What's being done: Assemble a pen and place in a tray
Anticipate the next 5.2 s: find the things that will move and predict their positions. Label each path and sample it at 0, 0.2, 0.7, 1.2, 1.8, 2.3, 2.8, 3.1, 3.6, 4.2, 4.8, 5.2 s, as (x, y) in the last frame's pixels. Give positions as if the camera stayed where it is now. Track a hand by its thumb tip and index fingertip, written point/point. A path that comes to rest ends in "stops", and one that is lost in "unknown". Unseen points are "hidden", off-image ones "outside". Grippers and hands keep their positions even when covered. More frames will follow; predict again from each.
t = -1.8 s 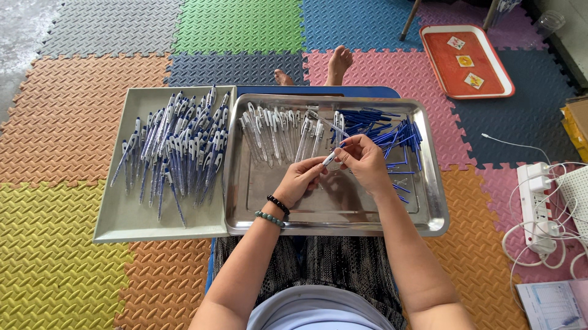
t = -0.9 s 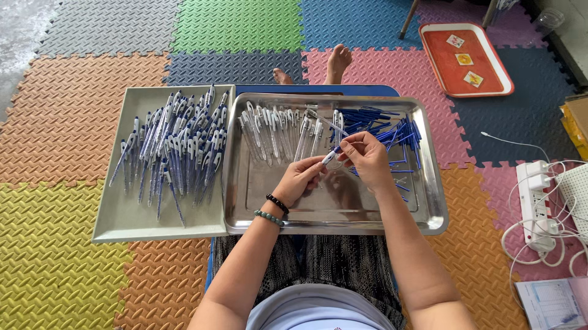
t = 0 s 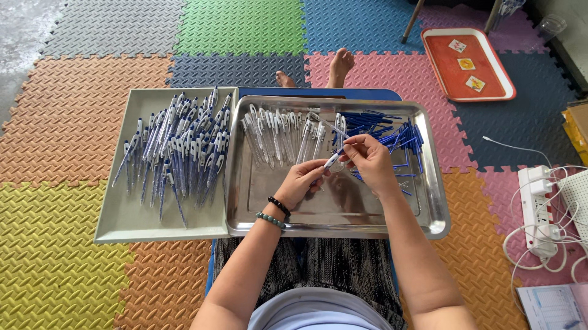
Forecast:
clear pen barrel with white clip: (323, 169) (324, 169) (325, 170) (327, 172) (325, 173) (324, 173) (324, 173) (325, 174) (324, 173) (321, 172) (253, 149) (196, 146)
left hand: (323, 169)/(330, 162) (323, 169)/(330, 162) (325, 170)/(332, 162) (327, 173)/(333, 163) (327, 171)/(332, 161) (326, 171)/(331, 162) (326, 172)/(330, 162) (327, 172)/(331, 163) (327, 171)/(331, 160) (326, 168)/(326, 156) (263, 138)/(260, 129) (208, 147)/(202, 137)
right hand: (344, 147)/(344, 143) (344, 147)/(345, 146) (345, 147)/(345, 144) (346, 146)/(346, 144) (342, 150)/(343, 147) (343, 151)/(339, 148) (342, 151)/(340, 150) (343, 151)/(342, 151) (353, 145)/(353, 143) (356, 167)/(358, 165) (358, 162)/(358, 160) (367, 162)/(365, 158)

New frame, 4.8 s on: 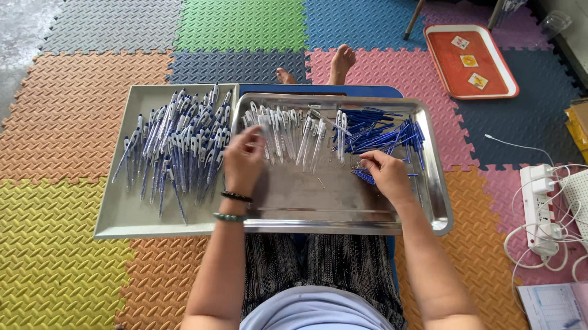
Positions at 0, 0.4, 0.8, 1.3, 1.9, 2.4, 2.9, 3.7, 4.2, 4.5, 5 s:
clear pen barrel with white clip: (254, 147) (197, 144) hidden hidden hidden hidden hidden hidden hidden hidden hidden
clear pen barrel with white clip: (302, 142) (302, 142) (302, 142) (304, 141) (310, 140) (331, 163) (331, 167) stops
blue ink refill: hidden hidden hidden hidden hidden hidden hidden hidden (380, 173) (382, 167) (383, 154)
left hand: (264, 136)/(261, 127) (208, 144)/(202, 135) (217, 143)/(213, 133) (302, 149)/(303, 143) (309, 153)/(309, 148) (330, 171)/(333, 161) (327, 174)/(332, 165) stops
right hand: (361, 160)/(360, 158) (369, 161)/(367, 157) (360, 164)/(361, 162) (361, 172)/(361, 170) (361, 165)/(362, 163) (367, 149)/(369, 148) (364, 149)/(363, 150) (359, 151)/(359, 146) (384, 150)/(385, 143) (380, 164)/(385, 155) (380, 159)/(381, 148)

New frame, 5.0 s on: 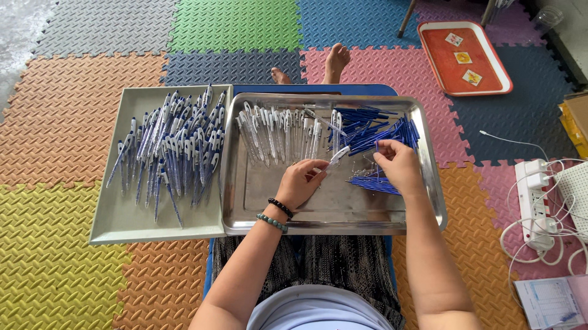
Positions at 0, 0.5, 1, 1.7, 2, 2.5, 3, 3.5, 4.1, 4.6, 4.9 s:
clear pen barrel with white clip: (327, 166) (328, 167) (328, 168) (332, 170) (333, 168) (333, 170) (332, 171) (331, 172) (329, 170) (321, 162) (314, 157)
blue ink refill: (379, 151) (380, 134) (374, 130) (350, 142) (348, 147) (345, 152) (341, 159) (339, 163) (327, 173) (320, 172) (313, 170)
left hand: (324, 174)/(326, 164) (324, 174)/(327, 164) (325, 174)/(327, 165) (328, 177)/(331, 164) (329, 177)/(332, 165) (328, 177)/(330, 166) (329, 175)/(330, 167) (328, 174)/(329, 169) (325, 171)/(328, 163) (321, 166)/(324, 154) (315, 163)/(319, 149)
right hand: (375, 156)/(376, 145) (385, 130)/(393, 115) (384, 124)/(396, 111) (356, 135)/(362, 123) (356, 136)/(360, 126) (355, 137)/(358, 130) (357, 135)/(358, 130) (358, 137)/(359, 136) (353, 140)/(351, 140) (399, 141)/(399, 140) (377, 146)/(377, 143)

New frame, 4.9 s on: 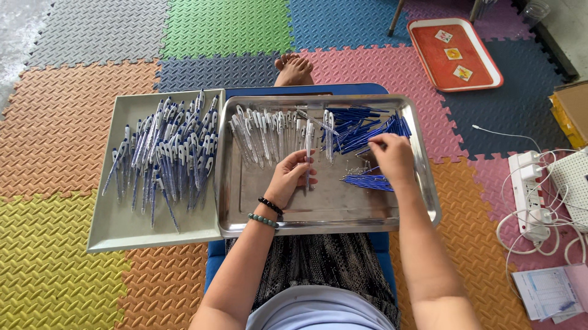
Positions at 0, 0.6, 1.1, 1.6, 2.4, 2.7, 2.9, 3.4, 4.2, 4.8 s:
clear pen barrel with white clip: (308, 158) (307, 167) (302, 167) (303, 168) (307, 167) (315, 173) stops
blue ink refill: (307, 171) hidden hidden hidden hidden (311, 186) (310, 188) (309, 188) hidden hidden
blue pen plunger: hidden (346, 152) (325, 165) (321, 167) (325, 155) (336, 145) (337, 142) (336, 143) (338, 143) (333, 146)
left hand: (309, 164)/(312, 150) (309, 172)/(314, 161) (316, 167)/(313, 163) (318, 169)/(316, 163) (309, 162)/(313, 157) (318, 169)/(321, 162) (320, 172)/(322, 166) (316, 175)/(318, 162) (318, 179)/(323, 167) (319, 177)/(323, 166)
right hand: (370, 144)/(369, 142) (345, 154)/(345, 150) (324, 167)/(324, 164) (319, 170)/(319, 166) (321, 150)/(325, 143) (342, 138)/(345, 134) (343, 137)/(347, 133) (338, 139)/(344, 131) (345, 138)/(351, 130) (333, 141)/(340, 133)

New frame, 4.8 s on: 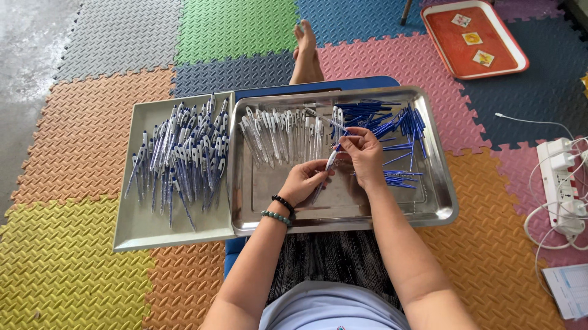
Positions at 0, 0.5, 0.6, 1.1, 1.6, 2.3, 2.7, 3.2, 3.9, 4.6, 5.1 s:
clear pen barrel with white clip: (325, 172) (324, 171) (324, 171) (324, 170) (324, 169) (322, 170) (323, 169) (318, 163) (190, 152) hidden hidden
left hand: (328, 174)/(332, 163) (328, 172)/(331, 160) (327, 172)/(331, 160) (328, 172)/(331, 159) (326, 169)/(331, 157) (328, 170)/(331, 157) (327, 169)/(330, 156) (321, 162)/(322, 146) (202, 157)/(201, 140) (319, 160)/(311, 154) (311, 159)/(309, 152)
right hand: (340, 137)/(348, 128) (337, 140)/(340, 129) (337, 141)/(339, 129) (340, 138)/(340, 133) (339, 137)/(337, 137) (336, 142)/(339, 148) (336, 142)/(339, 147) (342, 136)/(340, 134) (365, 130)/(365, 130) (353, 150)/(353, 144) (320, 166)/(322, 164)

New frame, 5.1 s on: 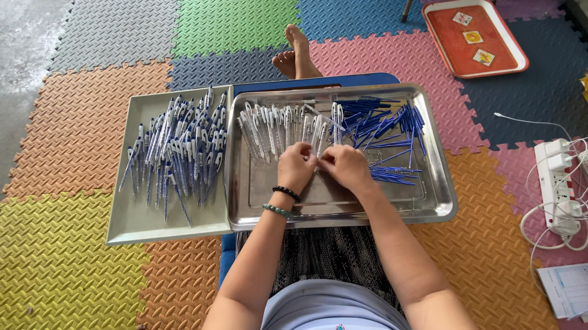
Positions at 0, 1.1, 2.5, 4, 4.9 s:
clear pen barrel with white clip: (309, 149) (329, 156) (322, 151) stops
blue ink refill: hidden hidden hidden (366, 117) (324, 151)
left hand: (311, 155)/(309, 148) (328, 172)/(327, 159) (315, 165)/(323, 152) stops
right hand: (320, 163)/(322, 161) (353, 126)/(357, 124) (353, 158)/(351, 157) (371, 111)/(388, 101) (341, 127)/(340, 129)

